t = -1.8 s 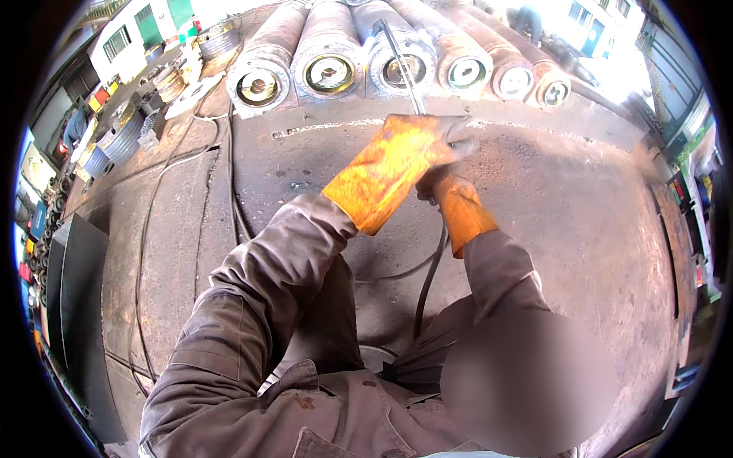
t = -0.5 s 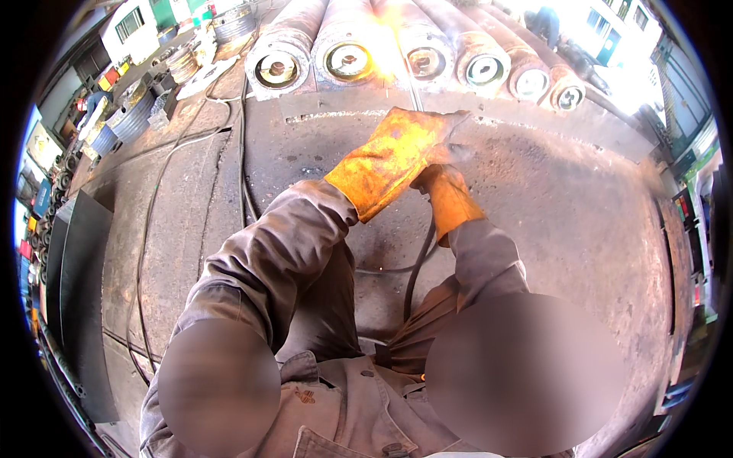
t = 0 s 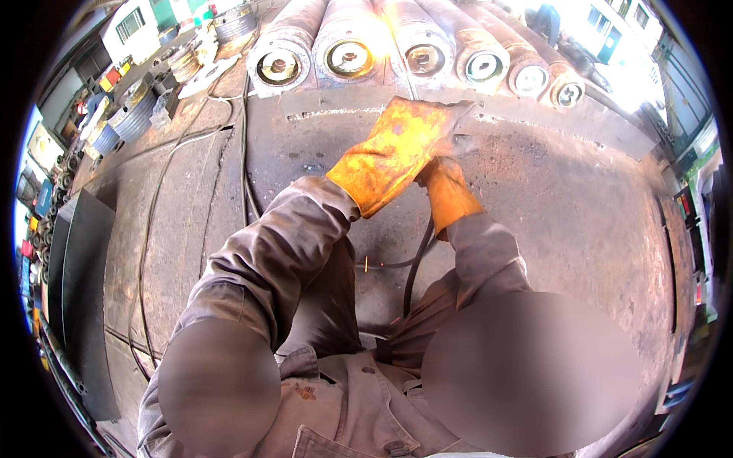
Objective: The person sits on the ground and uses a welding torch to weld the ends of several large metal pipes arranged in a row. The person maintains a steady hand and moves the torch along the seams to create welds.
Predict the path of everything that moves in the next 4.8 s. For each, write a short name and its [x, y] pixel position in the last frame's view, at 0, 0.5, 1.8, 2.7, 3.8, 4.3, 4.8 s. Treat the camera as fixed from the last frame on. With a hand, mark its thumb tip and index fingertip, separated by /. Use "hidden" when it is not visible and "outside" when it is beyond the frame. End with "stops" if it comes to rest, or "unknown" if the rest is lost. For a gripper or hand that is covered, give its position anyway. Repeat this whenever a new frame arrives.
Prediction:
long metal gas torch with hoses: [413, 96] [403, 87] [415, 73] [414, 74] [414, 75] [421, 74] [415, 77]
right hand: [411, 157]/[421, 161] [415, 158]/[427, 159] [423, 136]/[439, 122] [418, 135]/[431, 117] [427, 140]/[440, 129] [437, 165]/[435, 142] [426, 147]/[430, 135]

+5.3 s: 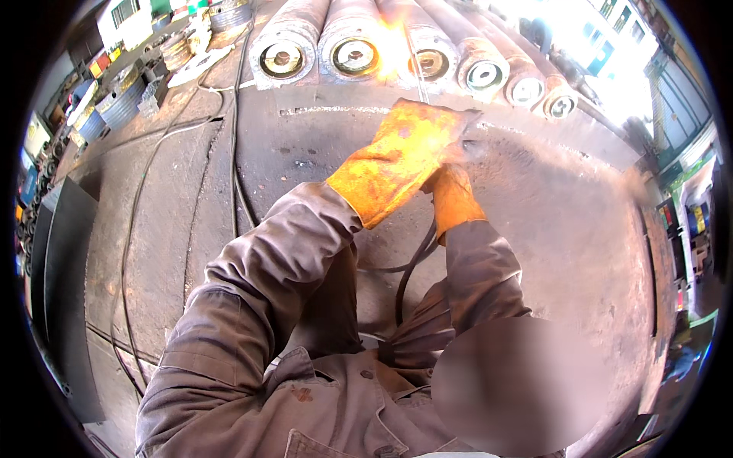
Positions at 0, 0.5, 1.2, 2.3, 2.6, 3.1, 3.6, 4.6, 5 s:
long metal gas torch with hoses: [425, 97] [422, 109] [436, 110] [436, 114] [435, 116] [430, 120] [432, 114] [443, 110] [440, 110]
right hand: [422, 149]/[424, 155] [416, 147]/[413, 153] [425, 149]/[426, 159] [428, 152]/[430, 166] [434, 156]/[429, 167] [433, 159]/[430, 166] [427, 160]/[430, 169] [429, 150]/[427, 158] [429, 150]/[426, 159]

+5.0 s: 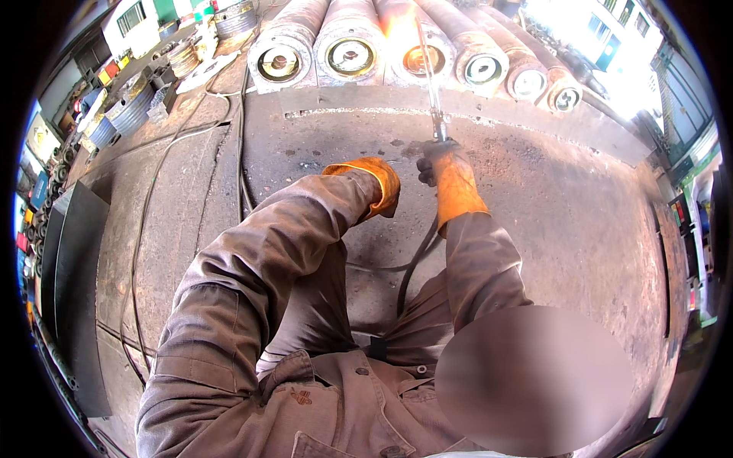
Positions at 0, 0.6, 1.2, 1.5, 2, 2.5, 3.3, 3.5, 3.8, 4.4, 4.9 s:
long metal gas torch with hoses: [435, 105] [435, 107] [427, 105] [416, 109] [431, 113] [431, 110] [432, 129] [462, 108] [495, 100] [494, 105] [489, 101]
left hand: [382, 208]/[375, 196] [384, 206]/[379, 195] [397, 199]/[396, 178] [395, 196]/[386, 183] [399, 193]/[391, 182] [394, 180]/[386, 165] [388, 195]/[380, 182] [388, 199]/[381, 184] [410, 205]/[406, 189] [417, 212]/[415, 197] [410, 212]/[409, 196]
right hand: [426, 146]/[424, 155] [425, 146]/[422, 153] [415, 140]/[416, 145] [416, 150]/[418, 152] [430, 151]/[427, 155] [430, 150]/[426, 154] [436, 171]/[442, 178] [446, 146]/[444, 156] [480, 134]/[474, 141] [477, 132]/[471, 141] [474, 130]/[467, 138]

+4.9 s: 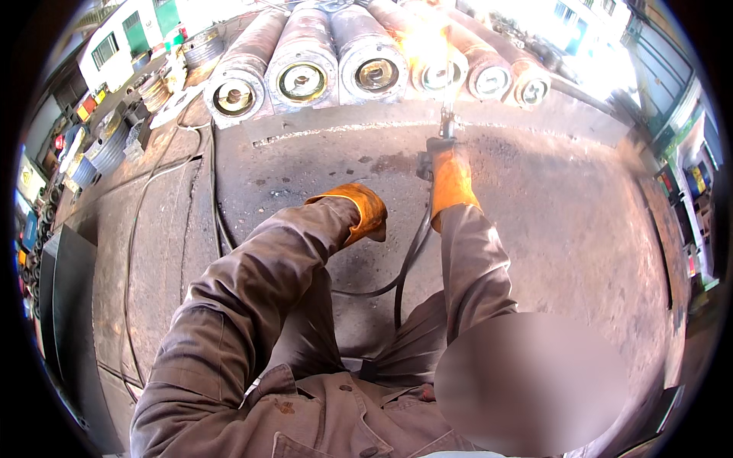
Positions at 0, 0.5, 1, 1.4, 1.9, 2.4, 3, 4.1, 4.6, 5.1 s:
long metal gas torch with hoses: [448, 108] [439, 109] [440, 113] [440, 114] [436, 114] [433, 110] [426, 109] [450, 113] [448, 114] [466, 112]
right hand: [434, 141]/[429, 150] [429, 141]/[424, 150] [429, 143]/[424, 156] [428, 144]/[424, 160] [426, 147]/[423, 154] [425, 144]/[418, 153] [420, 145]/[415, 156] [435, 144]/[430, 153] [435, 150]/[427, 158] [450, 143]/[444, 152]

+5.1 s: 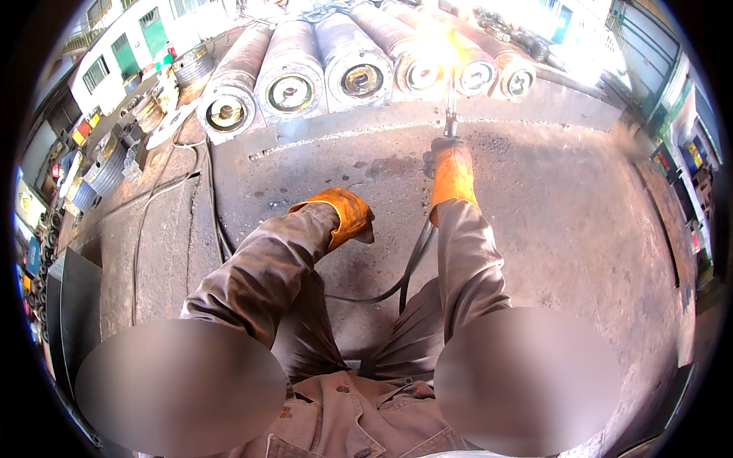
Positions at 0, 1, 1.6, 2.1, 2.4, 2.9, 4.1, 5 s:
long metal gas torch with hoses: [451, 109] [449, 108] [441, 107] [437, 106] [438, 108] [432, 107] [420, 106] [444, 108]
right hand: [438, 140]/[432, 150] [436, 139]/[430, 144] [425, 136]/[423, 142] [423, 133]/[419, 139] [423, 134]/[417, 142] [419, 136]/[415, 146] [411, 136]/[407, 147] [429, 131]/[424, 137]

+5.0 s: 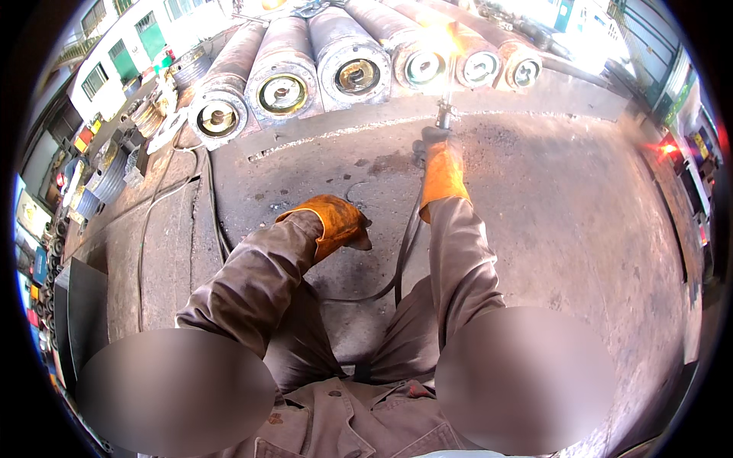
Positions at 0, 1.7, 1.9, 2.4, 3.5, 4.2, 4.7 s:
long metal gas torch with hoses: [446, 103] [451, 107] [450, 106] [442, 106] [466, 97] [450, 100] [461, 100]
left hand: [362, 246]/[364, 224] [358, 245]/[357, 221] [361, 247]/[360, 225] [359, 245]/[359, 225] [396, 257]/[398, 233] [386, 251]/[386, 231] [394, 250]/[391, 229]
right hand: [431, 129]/[425, 135] [431, 140]/[428, 149] [434, 138]/[429, 148] [426, 135]/[419, 141] [461, 135]/[456, 143] [442, 134]/[441, 139] [446, 130]/[444, 133]

